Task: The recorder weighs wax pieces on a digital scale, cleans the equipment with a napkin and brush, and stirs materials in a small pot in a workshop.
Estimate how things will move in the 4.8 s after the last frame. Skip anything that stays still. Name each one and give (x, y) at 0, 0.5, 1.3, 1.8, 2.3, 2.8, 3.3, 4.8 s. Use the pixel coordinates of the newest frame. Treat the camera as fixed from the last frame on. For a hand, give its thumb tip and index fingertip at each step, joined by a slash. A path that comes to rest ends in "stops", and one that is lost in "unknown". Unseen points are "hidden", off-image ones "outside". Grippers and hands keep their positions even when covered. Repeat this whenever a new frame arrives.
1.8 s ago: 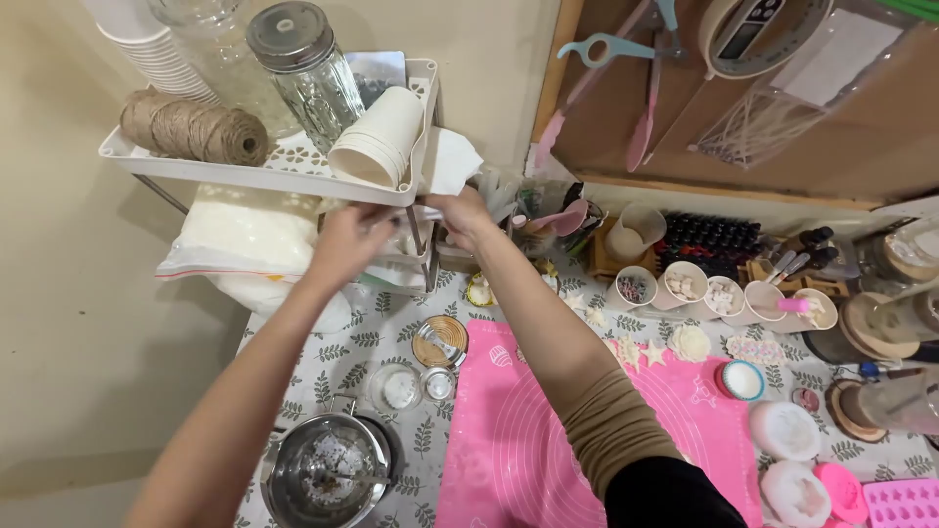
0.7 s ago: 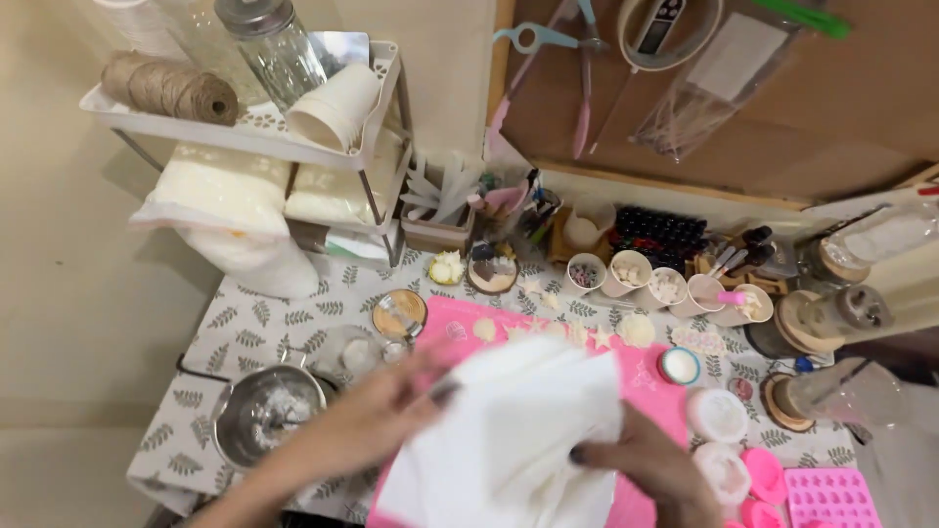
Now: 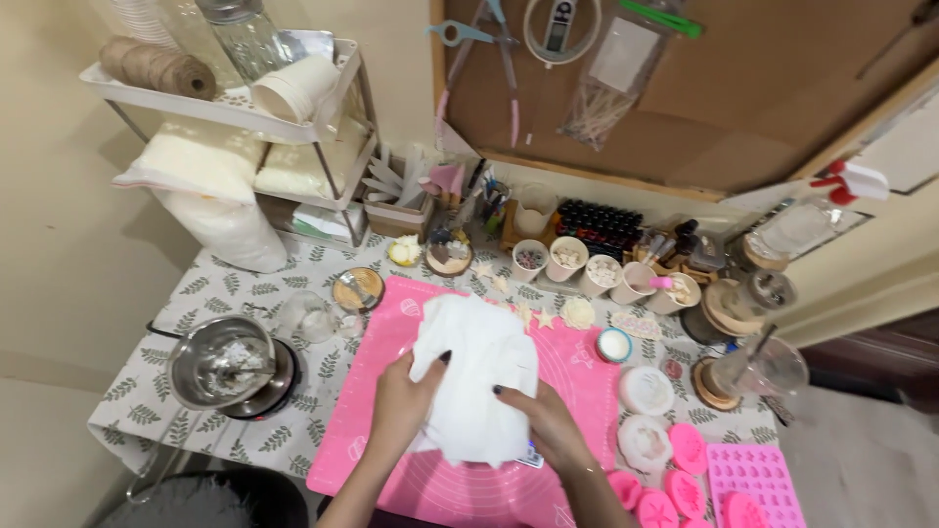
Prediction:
stack of white napkins: (474, 378) (512, 368) (411, 359) (389, 104) (412, 155) (413, 154) (390, 158) (390, 158)
pink silicone cupcake mold: hidden hidden (539, 394) (539, 394) (539, 394) (539, 394) (539, 394) (448, 337)
left hand: (446, 364)/(440, 353) (505, 418)/(507, 366) (391, 358)/(383, 337) (344, 407)/(332, 374) (331, 416)/(337, 399) (328, 422)/(338, 397) (430, 359)/(441, 349) (415, 337)/(433, 331)
right hand: (502, 391)/(494, 377) (532, 383)/(507, 371) (425, 378)/(426, 359) (408, 155)/(413, 129) (420, 195)/(423, 191) (417, 199)/(420, 191) (517, 411)/(528, 404) (445, 353)/(448, 318)

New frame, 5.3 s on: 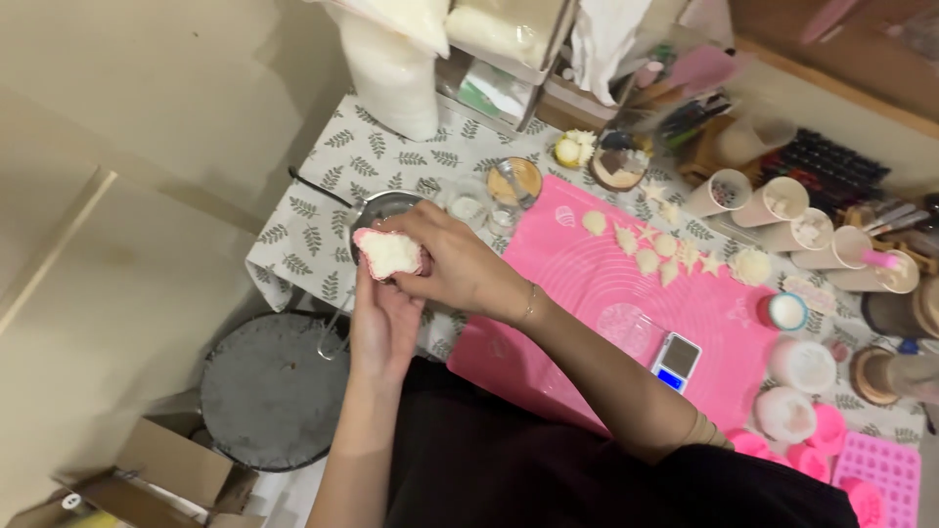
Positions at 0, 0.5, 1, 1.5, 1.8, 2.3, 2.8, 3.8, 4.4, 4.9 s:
pink silicone cupcake mold: (390, 252) (348, 238) (330, 229) (334, 231) (331, 230) (352, 226) (397, 229) (392, 214) (378, 203) (362, 203)
metal spoon: hidden (421, 255) (435, 253) (416, 249) (439, 242) (446, 244) (451, 245) (428, 262) stops
left hand: (363, 258)/(394, 233) (319, 238)/(348, 227) (302, 230)/(330, 219) (306, 236)/(327, 223) (303, 234)/(326, 223) (334, 226)/(342, 205) (393, 236)/(393, 203) (394, 235)/(389, 195) (378, 222)/(371, 188) (344, 208)/(345, 183)
right hand: (401, 277)/(385, 227) (463, 276)/(450, 254) (458, 255)/(453, 244) (441, 236)/(433, 232) (467, 242)/(456, 230) (481, 245)/(473, 235) (470, 249)/(461, 237) (437, 279)/(428, 260) (436, 293)/(427, 274) (440, 278)/(433, 260)

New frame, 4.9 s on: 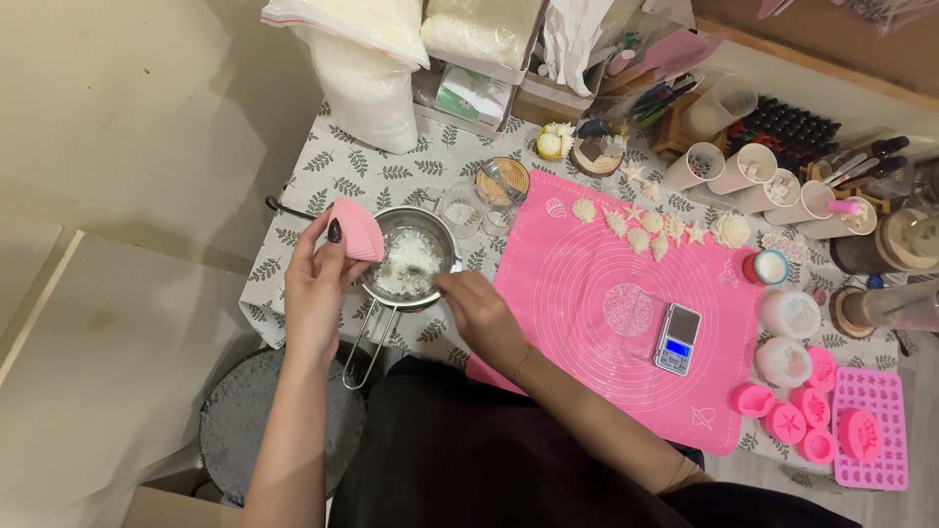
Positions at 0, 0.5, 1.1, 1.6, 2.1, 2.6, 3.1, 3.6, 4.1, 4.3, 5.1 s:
pink silicone cupcake mold: (357, 230) (356, 239) (357, 236) (342, 244) (336, 243) (311, 253) (315, 250) (307, 251) (314, 253) (312, 255) (324, 252)
metal spoon: (424, 273) (426, 263) (421, 262) (425, 263) (428, 259) (434, 260) (447, 251) (430, 262) (426, 262) (428, 262) (441, 263)
left hand: (338, 238)/(333, 211) (332, 240)/(342, 221) (328, 241)/(349, 238) (313, 249)/(335, 246) (300, 248)/(328, 239) (275, 256)/(310, 245) (275, 254)/(314, 242) (276, 254)/(310, 242) (275, 258)/(314, 245) (272, 261)/(310, 246) (302, 257)/(312, 233)
right hand: (446, 294)/(438, 278) (449, 285)/(439, 268) (451, 287)/(440, 269) (453, 287)/(445, 267) (452, 289)/(445, 269) (462, 291)/(455, 270) (499, 268)/(487, 256) (449, 291)/(443, 268) (446, 295)/(439, 270) (448, 297)/(440, 273) (492, 274)/(479, 262)

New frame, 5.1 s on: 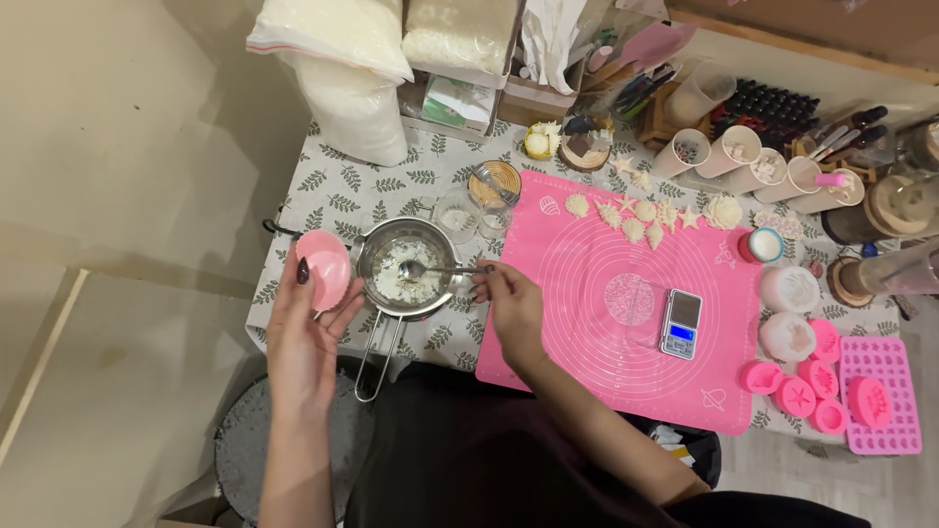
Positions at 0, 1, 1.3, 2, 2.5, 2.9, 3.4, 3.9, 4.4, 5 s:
pink silicone cupcake mold: (323, 270) (342, 266) (336, 266) (505, 287) (577, 286) (569, 303) (588, 310) stops
metal spoon: (439, 270) (461, 275) (487, 223) (480, 221) stops
digital pocket scale with clear lid: (681, 324) (681, 324) (681, 324) (681, 324) (681, 324) (681, 324) (674, 334) (694, 317) (785, 345) (746, 323)
left hand: (301, 278)/(309, 252) (294, 270)/(323, 239) (295, 270)/(320, 240) (489, 267)/(499, 255) (570, 286)/(570, 292) (567, 301)/(561, 306) (626, 318)/(614, 286) (672, 314)/(671, 310) (732, 325)/(726, 310) (651, 270)/(708, 263)
right hand: (490, 276)/(476, 265) (522, 279)/(505, 275) (524, 227)/(513, 220) (624, 319)/(613, 315) (687, 390)/(695, 368) (693, 373)/(687, 361) (697, 362)/(691, 348) (714, 328)/(686, 320) (828, 356)/(782, 335) (784, 318)/(740, 310)

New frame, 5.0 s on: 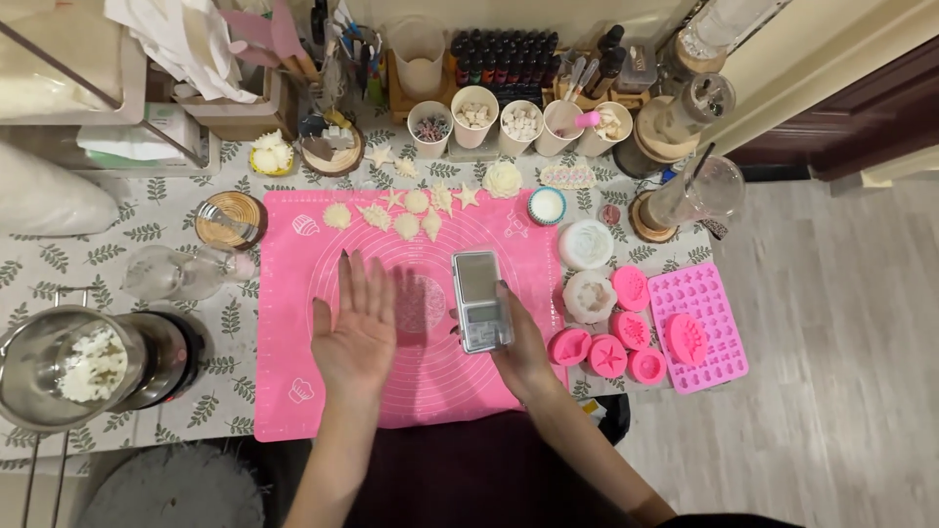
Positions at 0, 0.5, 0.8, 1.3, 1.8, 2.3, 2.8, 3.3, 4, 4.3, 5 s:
digital pocket scale with clear lid: (480, 301) (470, 304) (435, 319) (282, 326) (173, 295) (278, 305) (248, 276) (273, 250) (287, 280) (278, 289) (291, 296)
flat brush with wooden handle: hidden hidden hidden hidden hidden hidden hidden outside (359, 382) (323, 365) (186, 299)
left hand: (336, 288)/(394, 261) (419, 300)/(395, 276) (400, 322)/(422, 303) (218, 359)/(250, 315) (45, 332)/(119, 284) (160, 300)/(226, 281) (99, 283)/(222, 238) (121, 256)/(255, 219) (158, 293)/(263, 246) (154, 312)/(255, 262) (184, 315)/(265, 273)
right hand: (505, 288)/(473, 289) (490, 296)/(473, 288) (452, 316)/(447, 293) (284, 229)/(291, 194) (131, 235)/(120, 217) (299, 207)/(264, 205) (369, 62)/(373, 47) (377, 19)/(376, 7) (382, 392)/(381, 332) (342, 277)/(338, 236) (300, 264)/(293, 257)

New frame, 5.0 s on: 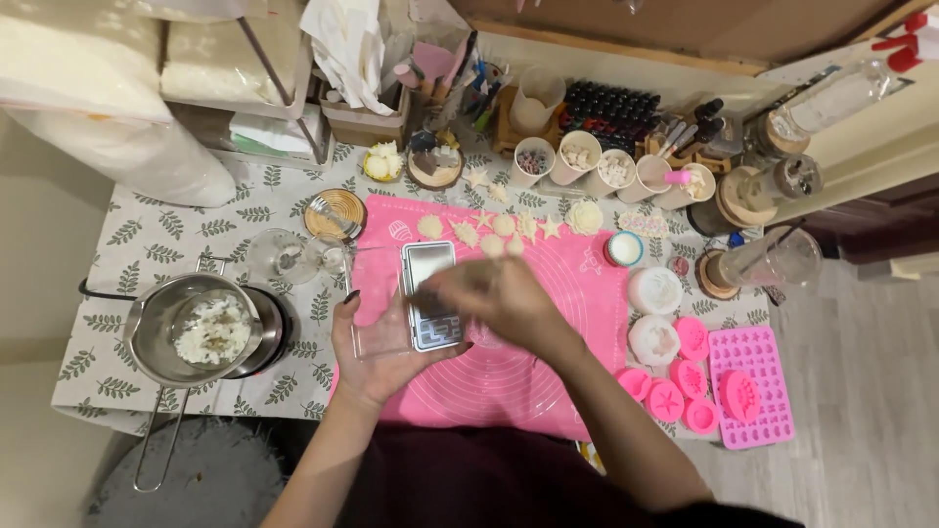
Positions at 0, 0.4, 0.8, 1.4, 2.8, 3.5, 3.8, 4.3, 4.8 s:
digital pocket scale with clear lid: (433, 296) (449, 310) (453, 312) (470, 297) (436, 334) (308, 321) (308, 289) (384, 319) (420, 331)
flat brush with wooden handle: (455, 290) (509, 258) (569, 247) (588, 330) (565, 302) (518, 296) (487, 292) stops
single white napkin: hidden hidden hidden hidden hidden outside outside (373, 253) (429, 281)
left hand: (348, 297)/(415, 271) (366, 297)/(432, 273) (348, 297)/(446, 275) (387, 284)/(465, 266) (344, 312)/(426, 299) (187, 324)/(295, 284) (187, 291)/(299, 256) (263, 275)/(382, 275) (315, 267)/(429, 283)
right hand: (463, 269)/(453, 262) (483, 256)/(473, 249) (557, 269)/(553, 242) (553, 330)/(546, 320) (516, 313)/(524, 275) outside outside (390, 279)/(375, 232) (423, 309)/(418, 248)

